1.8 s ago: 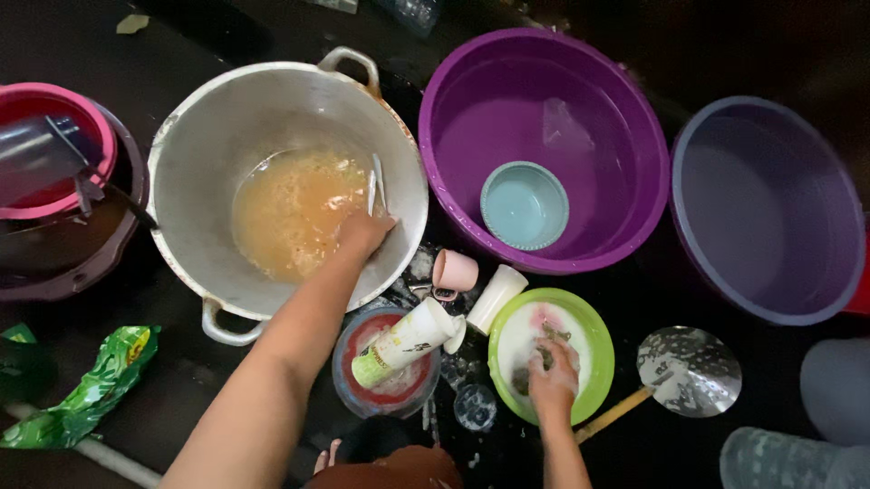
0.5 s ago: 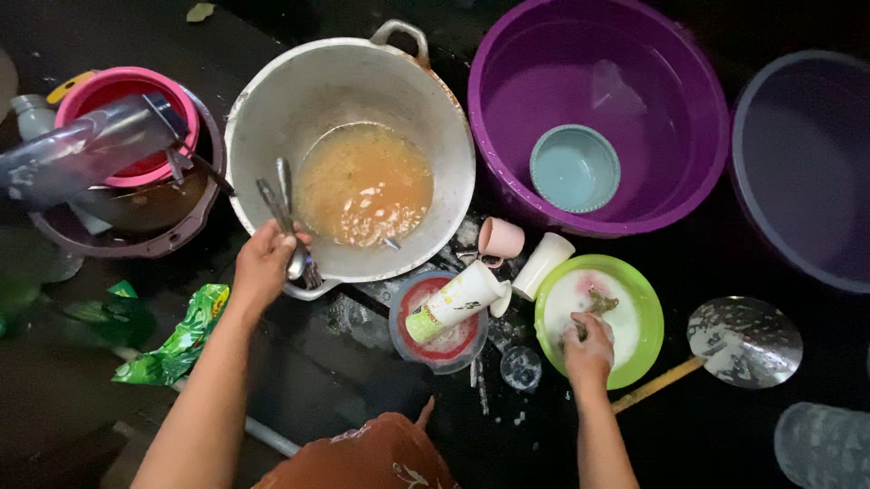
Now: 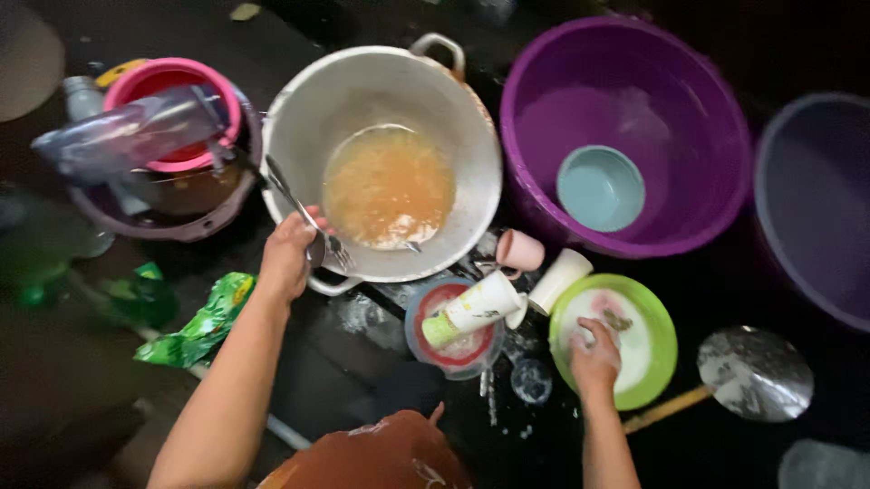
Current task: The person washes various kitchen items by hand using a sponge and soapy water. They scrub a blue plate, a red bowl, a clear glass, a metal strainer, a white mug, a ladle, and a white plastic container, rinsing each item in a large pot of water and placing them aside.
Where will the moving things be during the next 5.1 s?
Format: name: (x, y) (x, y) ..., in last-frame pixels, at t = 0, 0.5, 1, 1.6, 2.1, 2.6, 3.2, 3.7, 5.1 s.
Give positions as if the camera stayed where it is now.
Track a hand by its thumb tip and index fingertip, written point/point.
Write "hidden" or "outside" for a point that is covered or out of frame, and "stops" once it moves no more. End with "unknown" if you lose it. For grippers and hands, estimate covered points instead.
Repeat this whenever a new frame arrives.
bunch of metal spoon and fork: (307, 220) (100, 152) hidden hidden hidden hidden hidden hidden hidden
left hand: (306, 228)/(310, 208) (120, 152)/(101, 137) (164, 169)/(161, 164) (385, 234)/(390, 229) (355, 207)/(363, 194) (156, 157)/(134, 144) (379, 202)/(347, 174) (424, 234)/(414, 211) (373, 239)/(358, 209)
right hand: (575, 335)/(579, 322) (573, 330)/(576, 317) (573, 331)/(576, 317) (577, 336)/(580, 322) (574, 337)/(577, 322) (573, 335)/(578, 319) (550, 303)/(555, 288) (488, 242)/(491, 226) (469, 242)/(473, 246)

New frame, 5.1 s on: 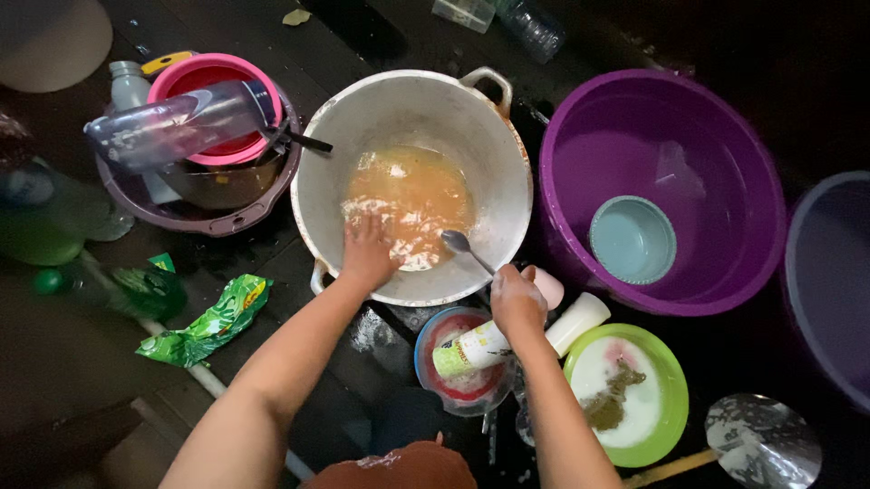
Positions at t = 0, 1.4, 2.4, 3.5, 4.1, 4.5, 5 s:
large metal wok: (411, 187) (412, 188) (379, 264) (406, 235) (496, 201) (477, 209) (414, 193)
left hand: (400, 259)/(389, 228) (322, 255)/(289, 233) (259, 292)/(253, 266) (324, 243)/(323, 219) (516, 204)/(525, 169) (478, 185)/(473, 151) (299, 189)/(290, 160)
right hand: (499, 277)/(502, 280) (476, 281)/(466, 265) (428, 379)/(418, 352) (438, 380)/(428, 354) (475, 359)/(474, 342) (477, 361)/(469, 336) (527, 246)/(540, 228)

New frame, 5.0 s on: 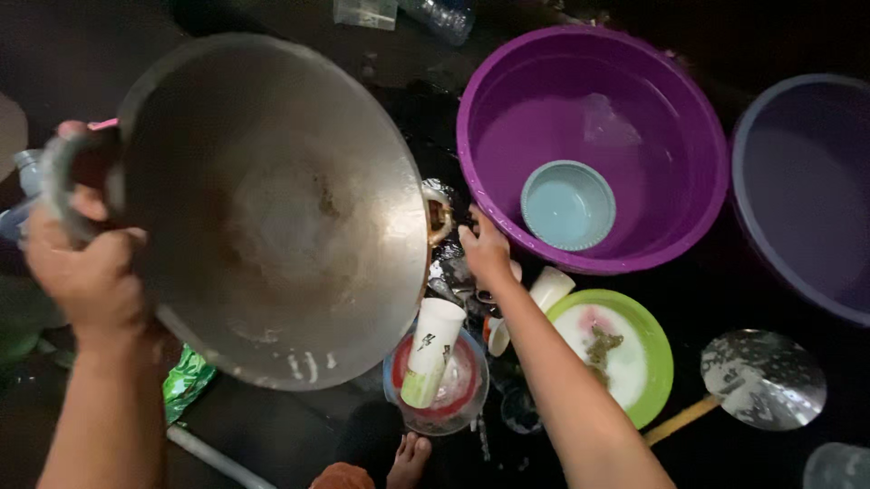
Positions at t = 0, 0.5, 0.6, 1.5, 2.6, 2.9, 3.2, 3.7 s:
large metal wok: (272, 212) (249, 204) (236, 202) (221, 198) (316, 199) (317, 201) (325, 204) (313, 201)
light blue water dipper: (568, 205) (568, 205) (568, 205) (568, 205) (553, 168) (459, 149) (339, 188) (422, 218)
left hand: (131, 238)/(101, 211) (87, 229)/(56, 191) (72, 235)/(38, 184) (69, 240)/(36, 201) (222, 214)/(168, 162) (223, 233)/(199, 218) (239, 256)/(221, 248) (233, 251)/(219, 241)
right hand: (462, 229)/(472, 207) (449, 216)/(442, 215) (457, 220)/(451, 220) (450, 226)/(455, 218) (577, 197)/(571, 203) (467, 196)/(457, 199) (345, 224)/(336, 233) (443, 217)/(427, 211)

